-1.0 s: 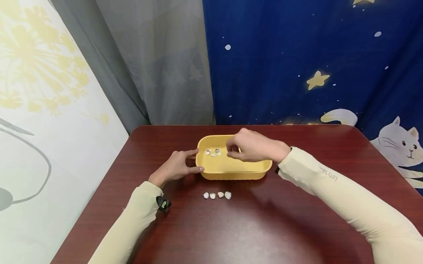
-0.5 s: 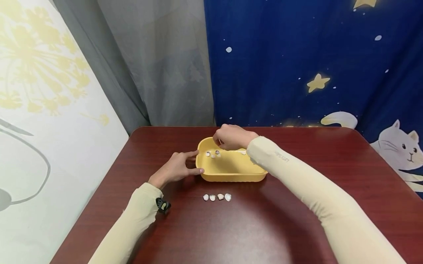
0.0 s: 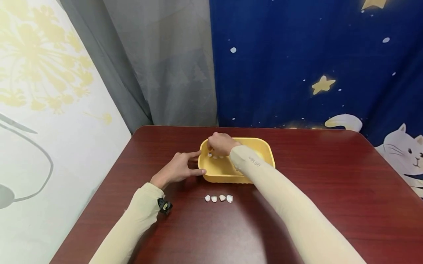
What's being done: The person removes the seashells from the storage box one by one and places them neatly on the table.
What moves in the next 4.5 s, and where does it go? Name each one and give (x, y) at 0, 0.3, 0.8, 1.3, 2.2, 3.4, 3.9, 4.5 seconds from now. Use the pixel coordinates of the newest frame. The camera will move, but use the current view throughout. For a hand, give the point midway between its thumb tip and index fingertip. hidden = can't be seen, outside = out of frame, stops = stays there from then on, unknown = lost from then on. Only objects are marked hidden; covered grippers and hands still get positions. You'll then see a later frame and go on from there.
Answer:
white and grey seashell: (210, 155) hidden hidden hidden (221, 164) (237, 194) (238, 197) (238, 198)
right hand: (207, 154) (205, 156) (204, 156) (210, 156) (218, 166) (235, 195) (237, 199) (236, 199)

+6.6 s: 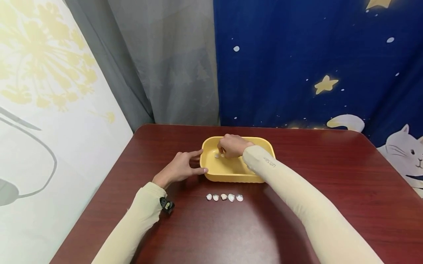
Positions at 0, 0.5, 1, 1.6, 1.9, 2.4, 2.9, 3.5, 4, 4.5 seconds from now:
purple-tinted seashell: hidden hidden hidden hidden hidden hidden hidden (231, 167) (220, 188) (209, 204)
right hand: (220, 155) (221, 157) (219, 156) (215, 155) (219, 154) (224, 151) (227, 153) (228, 169) (217, 190) (207, 204)

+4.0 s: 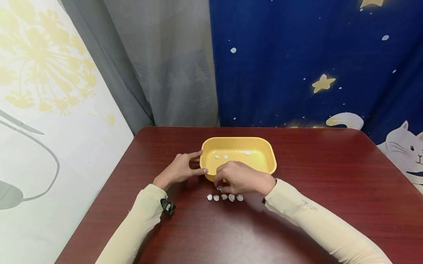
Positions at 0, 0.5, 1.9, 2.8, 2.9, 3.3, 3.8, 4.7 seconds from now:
purple-tinted seashell: (219, 188) (209, 203) stops
right hand: (216, 190) (207, 204) (209, 195) (216, 160) (216, 158) stops

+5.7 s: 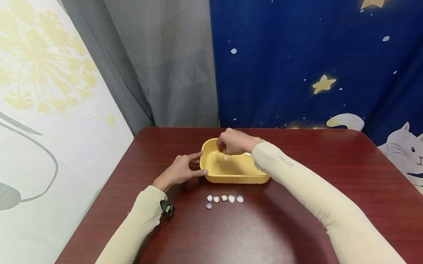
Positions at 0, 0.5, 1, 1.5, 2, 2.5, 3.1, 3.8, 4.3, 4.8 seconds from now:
small white seashell: hidden hidden (227, 176) (225, 189) (219, 201) (218, 208) stops
right hand: (219, 152) (222, 163) (224, 177) (220, 189) (215, 201) (212, 208) (211, 206) (216, 195) (224, 172) (225, 157)

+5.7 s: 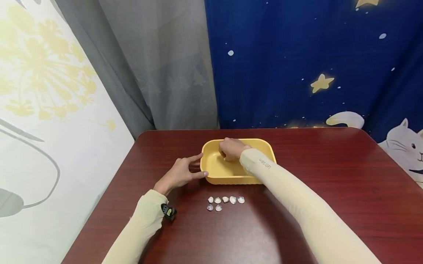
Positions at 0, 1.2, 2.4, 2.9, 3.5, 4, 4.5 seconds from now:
small cream seashell: hidden (228, 157) (227, 184) (227, 201) (227, 206) stops
right hand: (223, 159) (223, 159) (225, 189) (224, 205) stops

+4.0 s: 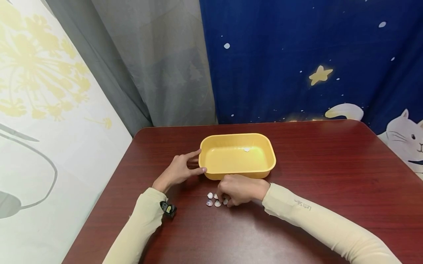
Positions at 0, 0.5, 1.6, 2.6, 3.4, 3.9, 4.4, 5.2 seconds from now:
right hand: (221, 205) (222, 204) (227, 149) (242, 145) (238, 146) (246, 160) (252, 170) (261, 167)

